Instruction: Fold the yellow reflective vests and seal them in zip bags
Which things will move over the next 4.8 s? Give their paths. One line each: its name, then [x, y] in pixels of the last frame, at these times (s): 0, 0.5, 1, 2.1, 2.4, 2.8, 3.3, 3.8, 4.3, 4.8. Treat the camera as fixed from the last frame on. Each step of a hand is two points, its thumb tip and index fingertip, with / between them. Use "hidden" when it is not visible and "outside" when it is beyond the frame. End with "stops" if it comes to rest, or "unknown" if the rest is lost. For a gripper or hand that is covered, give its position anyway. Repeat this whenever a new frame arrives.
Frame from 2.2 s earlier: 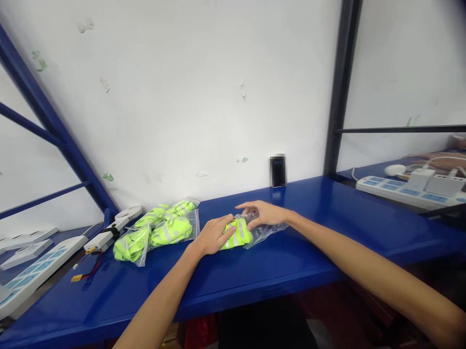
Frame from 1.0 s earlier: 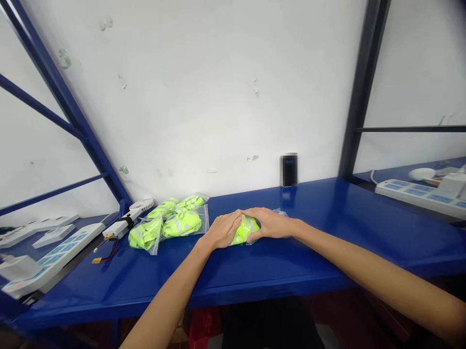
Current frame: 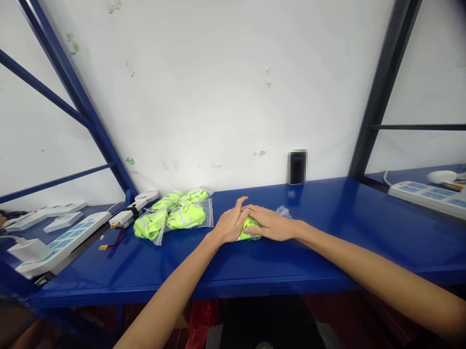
yellow reflective vest: [250, 228] [244, 214] [230, 202] [234, 202] [241, 197] [241, 196] [246, 197] [246, 200] [244, 200] [251, 197]
clear zip bag: [266, 222] [249, 202] [230, 194] [234, 193] [240, 190] [240, 191] [245, 197] [246, 202] [242, 201] [251, 200]
left hand: [248, 209]/[249, 198] [237, 201]/[236, 208] [220, 196]/[220, 200] [225, 201]/[225, 200] [236, 198]/[237, 195] [242, 203]/[241, 195] [250, 208]/[249, 211] [240, 209]/[241, 215] [229, 198]/[231, 202] [243, 212]/[245, 203]
right hand: [245, 232]/[239, 222] [245, 216]/[256, 220] [234, 205]/[237, 198] [241, 206]/[242, 200] [245, 197]/[244, 184] [245, 200]/[247, 183] [253, 193]/[255, 193] [248, 205]/[245, 193] [249, 213]/[238, 198] [264, 206]/[256, 206]

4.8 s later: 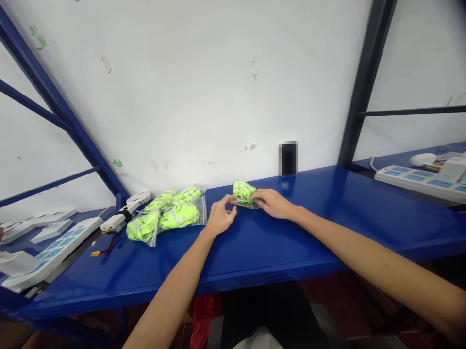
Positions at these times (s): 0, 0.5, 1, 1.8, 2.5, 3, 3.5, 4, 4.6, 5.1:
left hand: [237, 207]/[238, 198] [241, 203]/[241, 201] [241, 202]/[242, 202] [239, 202]/[240, 203] [242, 204]/[241, 202] [241, 202]/[242, 203] [240, 202]/[242, 202] [241, 206]/[244, 205] [237, 207]/[240, 207] [238, 210]/[241, 215]
right hand: [258, 199]/[249, 201] [249, 203]/[244, 203] [247, 202]/[246, 203] [247, 204]/[248, 204] [247, 203]/[247, 205] [245, 203]/[245, 204] [246, 202]/[247, 203] [250, 205]/[247, 205] stops

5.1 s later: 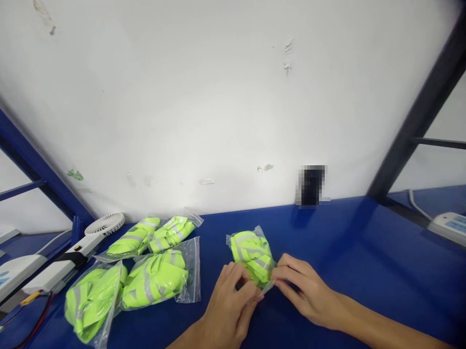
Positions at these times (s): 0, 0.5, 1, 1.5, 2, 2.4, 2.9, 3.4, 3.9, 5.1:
yellow reflective vest: [252, 255] [254, 266] [256, 263] [259, 261] [255, 254] [260, 260] [280, 287] [273, 298] [281, 290] [258, 281]
clear zip bag: [252, 257] [255, 270] [257, 268] [260, 266] [255, 257] [260, 263] [282, 294] [274, 308] [279, 298] [263, 294]
left hand: [256, 294]/[260, 304] [264, 291]/[267, 285] [260, 292]/[267, 289] [250, 286]/[253, 286] [254, 279]/[250, 285] [259, 290]/[255, 294] [253, 283]/[266, 281] [248, 281]/[256, 281] [259, 290]/[264, 287] [265, 287]/[263, 285]
right hand: [280, 281]/[272, 285] [282, 285]/[278, 287] [283, 292]/[277, 292] [288, 282]/[280, 284] [282, 275]/[277, 279] [287, 283]/[279, 284] [292, 312]/[283, 298] [266, 276]/[253, 247] [269, 264]/[262, 240] [270, 283]/[264, 278]

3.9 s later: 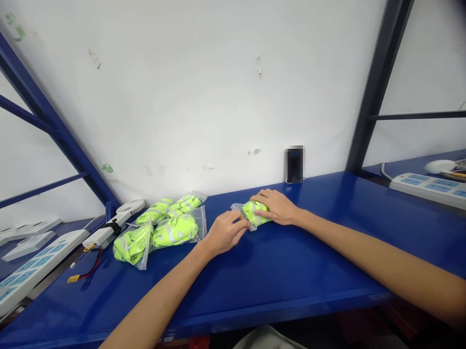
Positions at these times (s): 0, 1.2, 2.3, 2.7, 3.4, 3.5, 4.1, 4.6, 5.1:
yellow reflective vest: [255, 212] [239, 205] [261, 197] [314, 196] [327, 196] stops
clear zip bag: [253, 214] [241, 208] [263, 197] [312, 193] [325, 196] stops
yellow reflective vest: [133, 245] [133, 245] [133, 245] [138, 236] [130, 246] [130, 246] [130, 246] [146, 234] [193, 210]
clear zip bag: [135, 246] [135, 246] [135, 246] [140, 240] [132, 248] [132, 248] [132, 248] [143, 239] [194, 213]
yellow vest in zip bag: [177, 230] [177, 230] [198, 234] [206, 235] [275, 251] [275, 247] [280, 225] [301, 227] [301, 227]
yellow vest in zip bag: [186, 205] [186, 205] [208, 204] [218, 203] [283, 205] [283, 204] [283, 198] stops
yellow reflective vest: [154, 212] [154, 212] [174, 205] [184, 202] [232, 192] [233, 194] [241, 203] [248, 205] [248, 205]
clear zip bag: [152, 214] [152, 214] [173, 208] [182, 205] [232, 193] [233, 195] [239, 206] [245, 211] [245, 211]
right hand: [254, 213]/[250, 201] [252, 219]/[250, 221] [284, 182]/[283, 191] [299, 172]/[302, 180] [226, 238]/[216, 225] [230, 251]/[221, 237] [264, 239]/[252, 209] [230, 244]/[221, 233] [219, 201]/[228, 192]

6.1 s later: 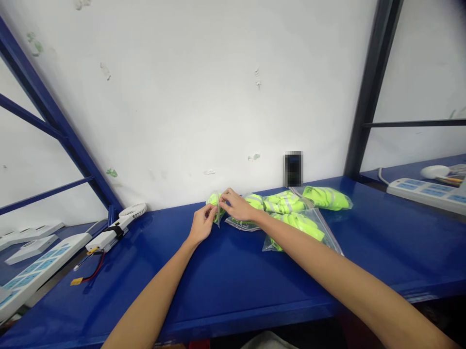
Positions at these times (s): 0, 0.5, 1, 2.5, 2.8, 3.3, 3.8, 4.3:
yellow reflective vest: [213, 205] [211, 206] [208, 214] [206, 219] [203, 209] [217, 167] [197, 211] [214, 206]
clear zip bag: [215, 207] [211, 207] [207, 215] [200, 222] [185, 216] [158, 228] [144, 238] [156, 236]
yellow reflective vest: [250, 207] [250, 207] [250, 207] [250, 207] [250, 207] [250, 207] [242, 214] [243, 207]
left hand: [217, 208]/[217, 216] [198, 200]/[203, 205] [195, 202]/[200, 200] [189, 210]/[188, 218] [173, 204]/[172, 208] [145, 211]/[132, 212] [175, 221]/[172, 219] [208, 212]/[208, 201]
right hand: [221, 204]/[221, 207] [226, 201]/[223, 201] [228, 209]/[208, 201] [225, 213]/[219, 212] [225, 202]/[211, 198] [223, 172]/[224, 162] [243, 220]/[235, 200] [242, 206]/[238, 198]

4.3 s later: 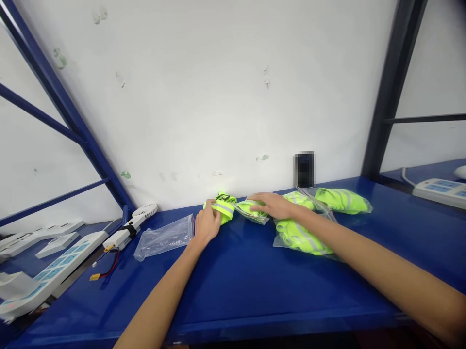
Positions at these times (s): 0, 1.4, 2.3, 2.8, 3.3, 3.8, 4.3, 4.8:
yellow reflective vest: [252, 208] [250, 205] [250, 206] [254, 206] [253, 207] [255, 204] [246, 196] [239, 203]
clear zip bag: [252, 211] [252, 209] [252, 210] [254, 209] [254, 209] [255, 205] [250, 197] [246, 204]
left hand: [215, 213]/[215, 202] [247, 218]/[245, 230] [250, 220]/[247, 231] [250, 224]/[247, 231] [244, 212]/[247, 218] [247, 216]/[251, 220] [251, 221]/[238, 193] [226, 214]/[235, 195]
right hand: [251, 208]/[246, 200] [250, 220]/[252, 221] [253, 221]/[256, 225] [262, 196]/[261, 198] [262, 199]/[249, 197] [257, 210]/[252, 198] [256, 195]/[250, 184] [248, 212]/[239, 201]

